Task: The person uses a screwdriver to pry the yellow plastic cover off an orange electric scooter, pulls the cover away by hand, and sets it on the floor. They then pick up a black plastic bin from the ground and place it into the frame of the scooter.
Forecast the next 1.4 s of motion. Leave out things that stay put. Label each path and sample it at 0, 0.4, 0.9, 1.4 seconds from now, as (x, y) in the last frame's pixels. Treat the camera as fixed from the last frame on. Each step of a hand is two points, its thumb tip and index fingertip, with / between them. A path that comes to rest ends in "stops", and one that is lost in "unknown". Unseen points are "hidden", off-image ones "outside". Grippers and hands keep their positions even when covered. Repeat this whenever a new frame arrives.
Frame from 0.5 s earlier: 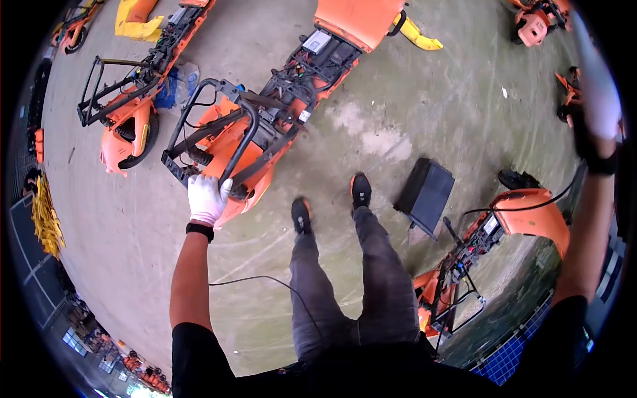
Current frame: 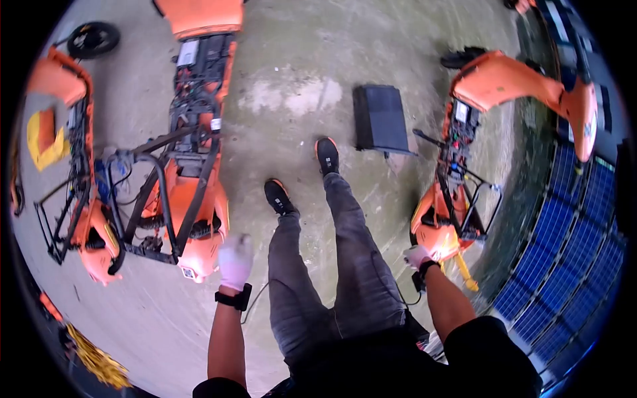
left hand: (243, 238)/(241, 236) (278, 217)/(271, 217) (389, 164)/(389, 146) (392, 144)/(392, 141)
right hand: (402, 251)/(404, 252) (400, 226)/(397, 227) (413, 198)/(409, 198) (414, 240)/(410, 241)

